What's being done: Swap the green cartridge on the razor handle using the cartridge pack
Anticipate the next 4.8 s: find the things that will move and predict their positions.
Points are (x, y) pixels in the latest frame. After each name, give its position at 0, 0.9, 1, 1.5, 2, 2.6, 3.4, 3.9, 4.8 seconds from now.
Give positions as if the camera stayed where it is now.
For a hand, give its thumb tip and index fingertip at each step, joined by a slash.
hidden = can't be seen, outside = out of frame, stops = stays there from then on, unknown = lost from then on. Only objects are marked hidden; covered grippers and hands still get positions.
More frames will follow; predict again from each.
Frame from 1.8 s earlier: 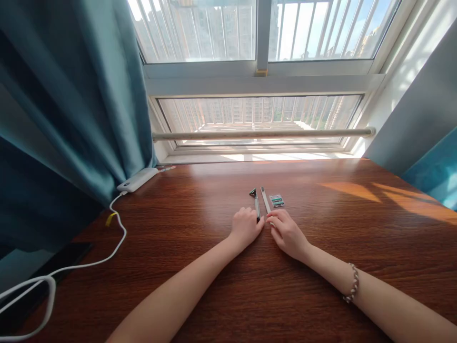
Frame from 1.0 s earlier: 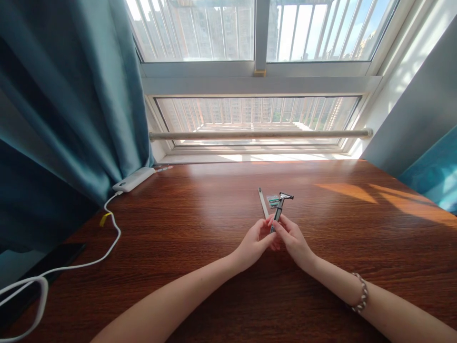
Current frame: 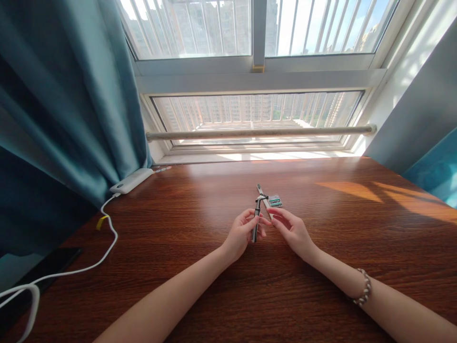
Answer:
silver and black razor handle: (256, 218) (262, 228) (261, 228) (262, 227) (261, 225) (252, 216) (257, 220) (256, 220) (248, 216)
green razor cartridge: (264, 194) (275, 218) (275, 218) (275, 219) (275, 215) (272, 219) (270, 224) (270, 222) (267, 220)
left hand: (260, 215)/(262, 217) (263, 217)/(268, 239) (263, 217)/(265, 240) (265, 220)/(259, 239) (263, 218)/(258, 239) (259, 217)/(259, 228) (270, 228)/(267, 232) (269, 225)/(266, 233) (260, 218)/(258, 223)
right hand: (274, 221)/(269, 209) (278, 226)/(272, 211) (278, 227)/(271, 211) (277, 230)/(273, 211) (279, 225)/(273, 209) (271, 228)/(270, 214) (270, 235)/(271, 218) (270, 232)/(270, 215) (274, 223)/(271, 213)

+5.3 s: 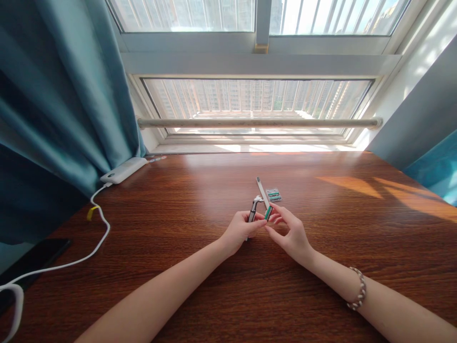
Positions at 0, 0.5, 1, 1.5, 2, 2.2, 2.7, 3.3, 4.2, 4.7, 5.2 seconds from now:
green razor cartridge: (268, 212) (269, 217) (277, 192) (272, 192) (281, 203) (282, 203) (282, 202) (282, 204) (279, 205) (279, 204) (280, 201)
clear cartridge pack: (273, 194) (273, 194) (273, 194) (273, 194) (286, 206) (286, 206) (287, 206) (287, 207) (284, 208) (279, 210) (279, 205)
left hand: (268, 222)/(266, 223) (268, 221)/(266, 227) (262, 215)/(260, 217) (263, 217)/(260, 219) stops
right hand: (268, 227)/(269, 204) (269, 226)/(268, 210) (275, 196)/(281, 190) (269, 195)/(272, 193) (283, 211)/(281, 199) (282, 210)/(282, 198) (282, 208)/(282, 197) (283, 209)/(284, 196) (282, 210)/(279, 202) (285, 208)/(281, 201) (289, 204)/(282, 202)

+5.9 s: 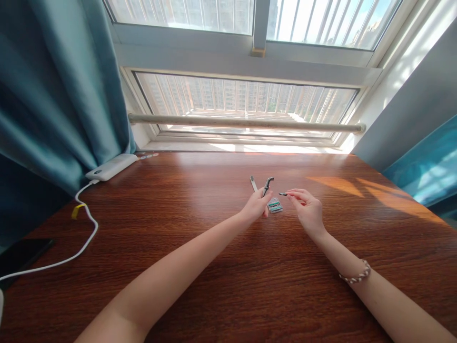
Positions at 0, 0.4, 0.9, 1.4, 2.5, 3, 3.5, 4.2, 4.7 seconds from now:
silver and black razor handle: (265, 191) (265, 213) (238, 210) (239, 211) (239, 211) (241, 214) (253, 213) (246, 211) (248, 213)
green razor cartridge: (283, 193) (290, 209) (284, 212) (283, 214) (282, 216) (283, 216) (269, 210) (251, 204) (255, 206)
clear cartridge pack: (275, 206) (289, 220) (286, 217) (285, 218) (287, 218) (288, 218) (274, 214) (252, 211) (255, 213)
left hand: (275, 191)/(274, 191) (276, 208)/(278, 212) (248, 212)/(251, 218) (248, 213)/(251, 219) (248, 214)/(251, 219) (252, 217)/(251, 225) (265, 216)/(270, 214) (239, 200)/(261, 210) (247, 201)/(266, 211)
right hand: (291, 196)/(286, 194) (297, 214)/(290, 211) (291, 221)/(283, 216) (290, 224)/(281, 220) (289, 223)/(283, 216) (290, 224)/(287, 209) (274, 222)/(278, 202) (264, 212)/(259, 214) (262, 217)/(255, 222)

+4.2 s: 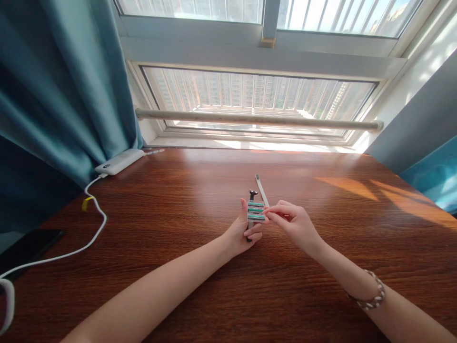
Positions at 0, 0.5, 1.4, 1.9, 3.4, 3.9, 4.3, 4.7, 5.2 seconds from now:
silver and black razor handle: (251, 212) (253, 213) (253, 212) (253, 212) (259, 208) stops
green razor cartridge: (256, 204) (259, 206) (260, 207) (260, 207) (264, 212) (266, 214) (270, 211) (272, 211) (267, 204)
clear cartridge pack: (256, 212) (259, 214) (260, 214) (259, 214) (265, 220) stops
left hand: (243, 199)/(266, 211) (251, 201)/(271, 212) (252, 202)/(272, 216) (251, 202)/(272, 213) (257, 206)/(277, 221) (257, 205)/(275, 220) (258, 205)/(277, 222) (257, 205)/(277, 221) (259, 204)/(277, 218)
right hand: (269, 214)/(263, 216) (267, 219)/(260, 223) (268, 224)/(266, 225) (269, 222)/(266, 225) (270, 215)/(269, 215) (268, 219)/(270, 217) (271, 214)/(272, 214) (274, 213)/(274, 213) (274, 209)/(274, 209)

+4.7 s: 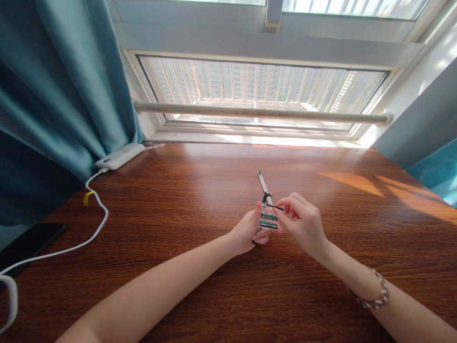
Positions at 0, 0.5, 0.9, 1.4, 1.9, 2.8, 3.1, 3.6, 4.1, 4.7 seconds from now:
silver and black razor handle: (264, 203) (262, 203) (248, 200) (252, 201) (246, 197) (255, 212) (253, 215) (253, 214) (255, 214) (255, 198)
green razor cartridge: (276, 207) (271, 200) (283, 193) (295, 192) (280, 207) stops
clear cartridge pack: (269, 218) (270, 216) (282, 203) (300, 201) stops
white toothbrush: (265, 190) (265, 190) (265, 190) (265, 190) (265, 190) (286, 204) (280, 206) (286, 200) (288, 199) (299, 195)
left hand: (260, 200)/(280, 217) (262, 200)/(281, 214) (255, 199)/(265, 208) (258, 201)/(266, 213) (251, 196)/(258, 203) (257, 202)/(265, 212) (256, 203)/(263, 209) (257, 203)/(262, 209) (260, 204)/(262, 209) (259, 202)/(262, 198)
right hand: (278, 208)/(278, 209) (278, 205)/(277, 204) (287, 195)/(286, 196) (299, 193)/(299, 193) (285, 208)/(285, 210) (303, 218)/(296, 202) (301, 219)/(289, 203) (299, 218)/(292, 203) (300, 222)/(291, 206) (308, 220)/(303, 204)

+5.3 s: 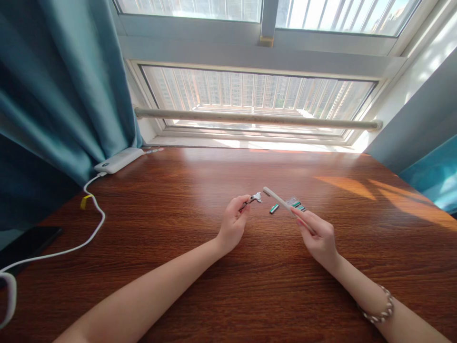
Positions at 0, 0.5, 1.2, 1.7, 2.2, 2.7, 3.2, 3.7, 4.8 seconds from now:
silver and black razor handle: (248, 203) (248, 204) (248, 205) (247, 206) (247, 204) (248, 214) stops
white toothbrush: (281, 201) (276, 207) (273, 210) (275, 207) stops
left hand: (249, 206)/(253, 200) (250, 207)/(254, 202) (251, 207)/(255, 202) (251, 207)/(254, 201) (251, 206)/(254, 201) (252, 204)/(257, 211) stops

